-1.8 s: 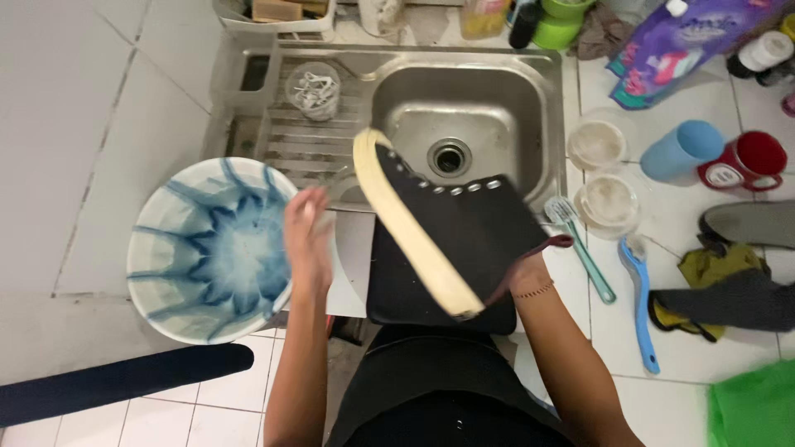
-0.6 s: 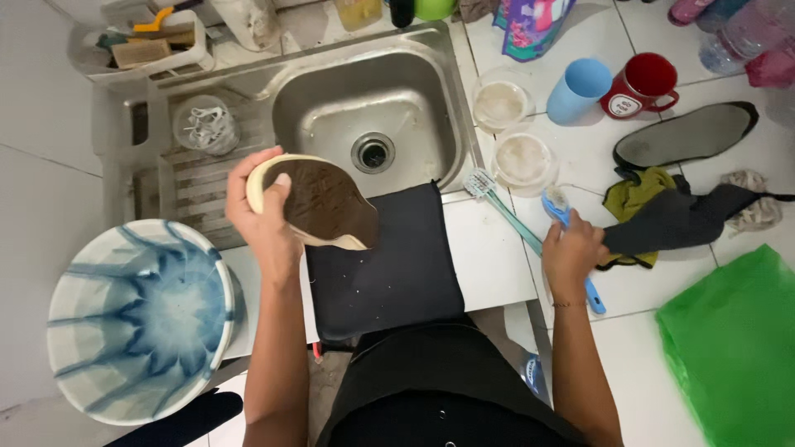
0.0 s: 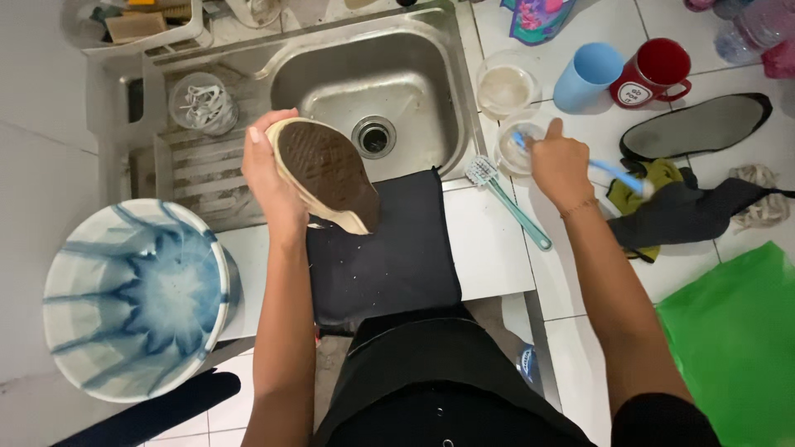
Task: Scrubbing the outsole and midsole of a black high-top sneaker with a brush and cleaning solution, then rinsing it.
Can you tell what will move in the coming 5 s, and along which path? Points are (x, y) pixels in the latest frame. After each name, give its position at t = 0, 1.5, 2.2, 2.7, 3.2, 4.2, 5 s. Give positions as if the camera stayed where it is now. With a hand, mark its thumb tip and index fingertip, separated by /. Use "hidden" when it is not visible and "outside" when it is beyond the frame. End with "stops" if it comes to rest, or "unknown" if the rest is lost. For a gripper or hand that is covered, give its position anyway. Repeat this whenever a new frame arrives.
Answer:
black high-top sneaker: (325, 174) (294, 178) (287, 186) (288, 189) stops
blue long-handled brush: (584, 160) (316, 179) (340, 203) (346, 229) (343, 233) (374, 225) (368, 239)
left hand: (251, 133)/(288, 117) (219, 149)/(265, 124) (212, 173)/(251, 143) (203, 183)/(237, 154) (201, 181)/(232, 153) (198, 184)/(228, 160) (196, 187)/(222, 160)
right hand: (533, 154)/(532, 150) (309, 188)/(290, 173) (327, 198)/(318, 187) (349, 232)/(345, 199) (334, 232)/(325, 214) (373, 229)/(369, 204) (367, 249)/(360, 239)

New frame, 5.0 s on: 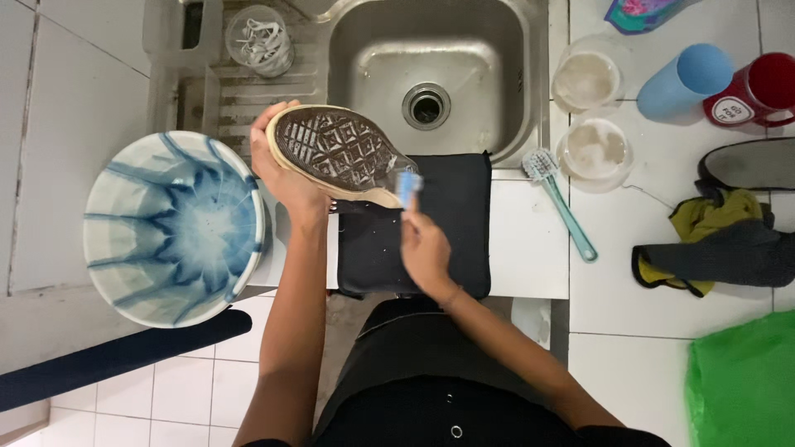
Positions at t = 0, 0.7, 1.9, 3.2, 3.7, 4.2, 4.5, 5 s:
black high-top sneaker: (342, 154) (354, 172) (377, 178) (369, 195) stops
blue long-handled brush: (414, 217) (443, 202) (422, 196) (459, 197) (435, 205) (436, 218) (442, 206) (454, 205)
left hand: (253, 132)/(282, 108) (352, 234)/(313, 121) (371, 235)/(329, 164) (362, 257)/(310, 212) (362, 269)/(325, 215) (358, 271)/(320, 219) (366, 273)/(327, 218) (358, 271)/(325, 216)
right hand: (407, 226)/(401, 213) (434, 201)/(428, 180) (383, 197)/(388, 191) (430, 194)/(418, 168) (408, 197)/(393, 176) (393, 216)/(415, 220) (407, 209)/(395, 188) (417, 201)/(428, 197)

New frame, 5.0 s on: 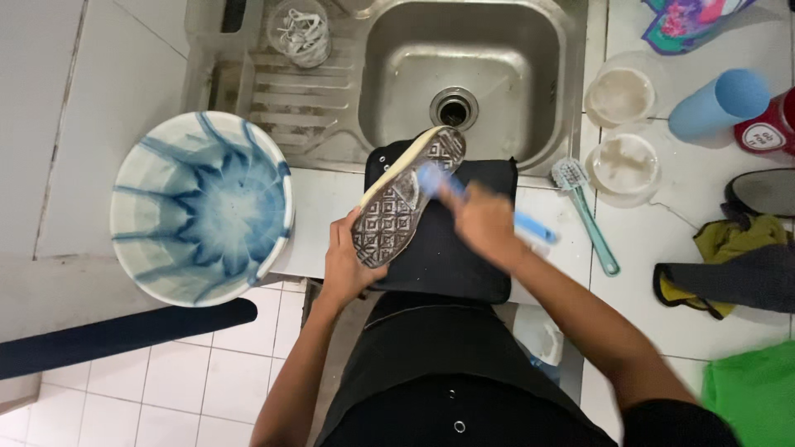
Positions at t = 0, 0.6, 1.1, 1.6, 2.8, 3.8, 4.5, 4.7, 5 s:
blue long-handled brush: (486, 206) (465, 197) (492, 172) (465, 211) (477, 169) (477, 196) (461, 200) (433, 227) (456, 208)
left hand: (383, 264)/(357, 206) (385, 266)/(353, 212) (382, 268)/(352, 208) (383, 264)/(352, 207) (385, 269)/(353, 212) (385, 264)/(356, 210) (390, 261)/(349, 202) (389, 253)/(352, 202) (398, 239)/(362, 181)
right hand: (449, 199)/(460, 196) (433, 196)/(422, 174) (464, 156)/(465, 135) (442, 210)/(427, 182) (449, 174)/(440, 140) (436, 183)/(457, 192) (431, 195)/(439, 193) (408, 226)/(401, 216) (408, 204)/(421, 209)

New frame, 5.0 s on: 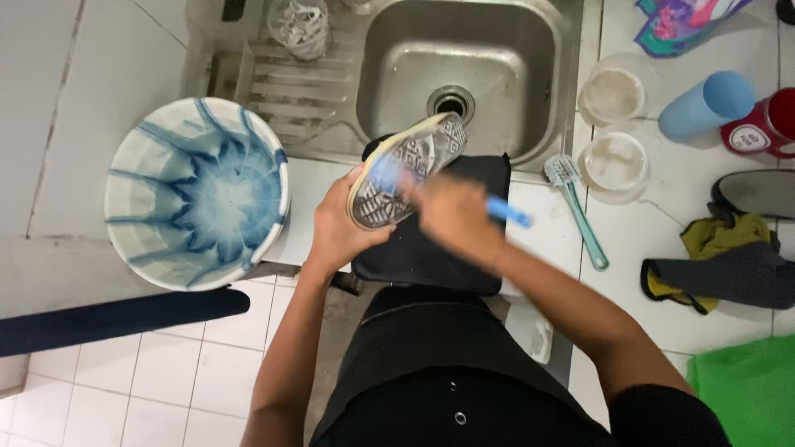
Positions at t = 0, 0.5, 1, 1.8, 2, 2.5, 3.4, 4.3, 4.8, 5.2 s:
blue long-handled brush: (452, 196) (441, 217) (438, 213) (466, 191) (442, 211) (452, 183) (494, 180) (458, 191) (477, 199) (432, 217)
left hand: (394, 226)/(360, 168) (395, 224)/(364, 163) (396, 223)/(362, 161) (389, 229)/(351, 173) (388, 232)/(350, 176) (388, 231)/(349, 180) (382, 237)/(346, 190) (377, 244)/(341, 203) stops
right hand: (405, 191)/(417, 197) (403, 228)/(384, 212) (402, 221)/(379, 206) (428, 190)/(428, 197) (405, 218)/(394, 205) (419, 186)/(413, 184) (463, 180)/(466, 177) (431, 190)/(433, 198) (452, 187)/(451, 170) (394, 213)/(397, 208)

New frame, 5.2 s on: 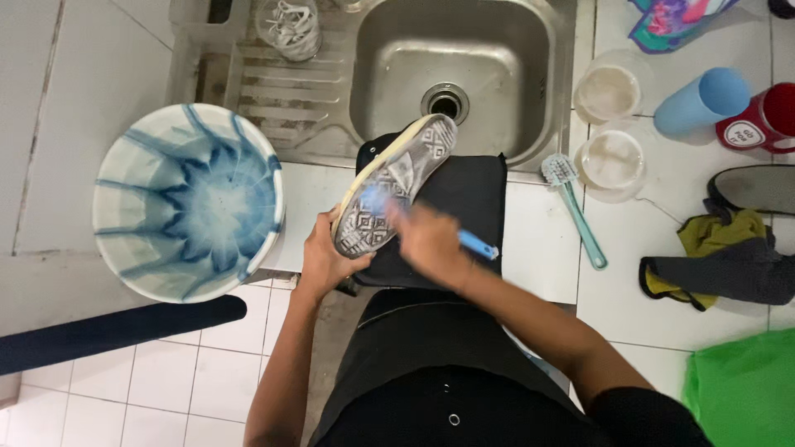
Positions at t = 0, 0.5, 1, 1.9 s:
black high-top sneaker: (391, 184) (395, 177) (407, 178) (385, 179)
blue long-handled brush: (430, 225) (440, 223) (524, 226) (505, 230)
light blue plastic cup: (702, 102) (702, 102) (702, 102) (602, 33)
left hand: (371, 252)/(338, 211) (375, 244)/(347, 194) (384, 241)/(367, 190) (365, 226)/(342, 199)
right hand: (390, 220)/(393, 214) (409, 225)/(400, 218) (493, 201)/(505, 197) (570, 63)/(659, 18)

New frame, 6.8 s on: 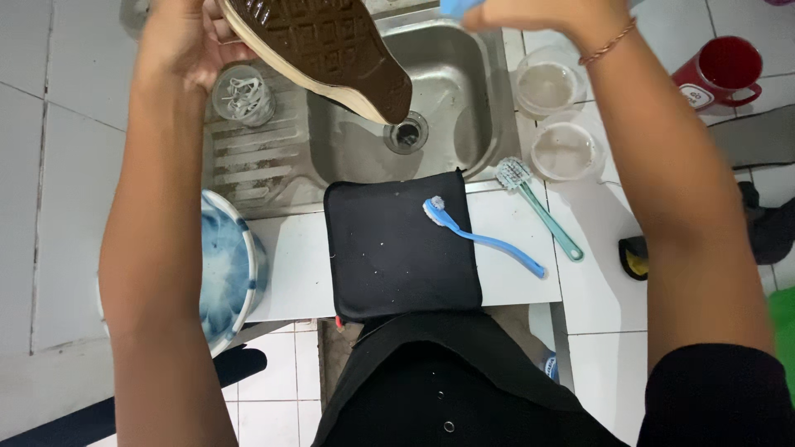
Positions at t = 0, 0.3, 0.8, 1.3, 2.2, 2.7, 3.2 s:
black high-top sneaker: (320, 50) (330, 52) (309, 54) (323, 121) (356, 181) (372, 213) (365, 217)
blue long-handled brush: (482, 238) (482, 238) (482, 238) (482, 238) (628, 190) (649, 158) (600, 129)
light blue plastic cup: (460, 9) (427, 28) (557, 24) (625, 58) stops
left hand: outside outside outside/(216, 3) (300, 47)/(282, 42) (330, 108)/(294, 123) (385, 189)/(368, 161) (377, 187)/(352, 157)
right hand: (461, 18)/(502, 15) (438, 59)/(475, 32) (539, 20)/(563, 11) (601, 61)/(663, 32) (575, 158)/(584, 138) (579, 140)/(582, 132) (591, 120)/(591, 96)

